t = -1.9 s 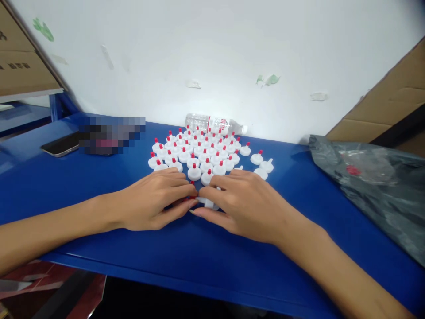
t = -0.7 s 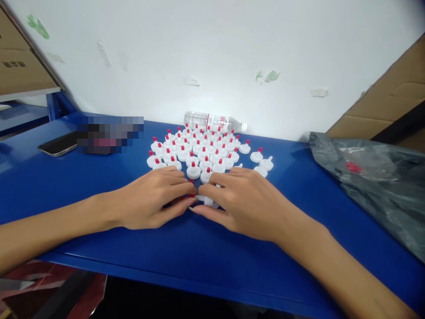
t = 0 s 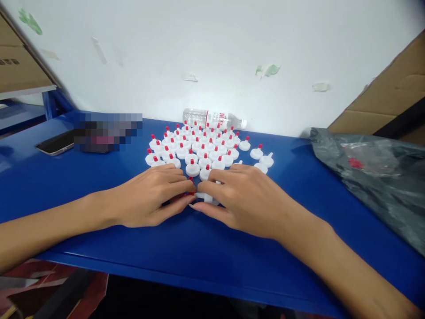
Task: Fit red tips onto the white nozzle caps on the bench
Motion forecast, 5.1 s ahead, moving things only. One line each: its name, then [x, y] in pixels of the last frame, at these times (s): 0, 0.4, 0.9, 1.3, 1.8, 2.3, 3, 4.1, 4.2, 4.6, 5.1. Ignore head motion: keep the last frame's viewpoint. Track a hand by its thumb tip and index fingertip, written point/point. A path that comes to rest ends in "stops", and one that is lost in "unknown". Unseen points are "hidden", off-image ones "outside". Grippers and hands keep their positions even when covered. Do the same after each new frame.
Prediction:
white nozzle cap: [207, 198] [207, 196] [206, 197] [198, 198] [227, 158] [232, 166] [231, 167] [231, 169] [231, 170] [229, 174] [229, 173]
small red tip: [191, 193] [191, 193] [187, 192] [182, 197] [182, 197] [185, 192] [188, 187] [189, 189] stops
left hand: [194, 199]/[190, 203] [193, 197]/[192, 201] [189, 195]/[183, 204] [182, 189]/[169, 206] [170, 154]/[151, 181] [186, 190]/[190, 196] [189, 192]/[196, 194] stops
right hand: [195, 205]/[205, 195] [196, 204]/[206, 194] [189, 209]/[202, 194] [182, 207]/[196, 191] [230, 159]/[220, 155] [226, 162]/[226, 161] [226, 167]/[228, 167] [229, 170]/[227, 170] [228, 170]/[227, 170] [226, 174]/[226, 174] [224, 174]/[223, 173]

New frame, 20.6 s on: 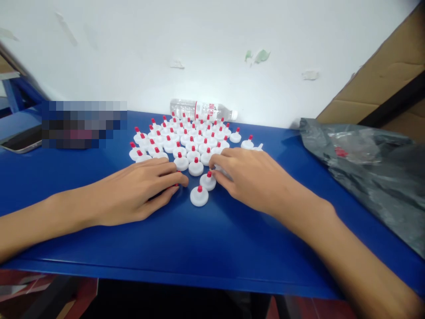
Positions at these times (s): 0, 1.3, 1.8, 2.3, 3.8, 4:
white nozzle cap: [220, 168] [227, 162] [226, 165] stops
left hand: [176, 189]/[186, 190] [181, 200]/[185, 192] [179, 191]/[186, 192] stops
right hand: [217, 172]/[218, 172] [221, 165]/[222, 159] [226, 155]/[238, 149] [232, 155]/[241, 161] [243, 155]/[248, 158] [242, 156]/[246, 165]

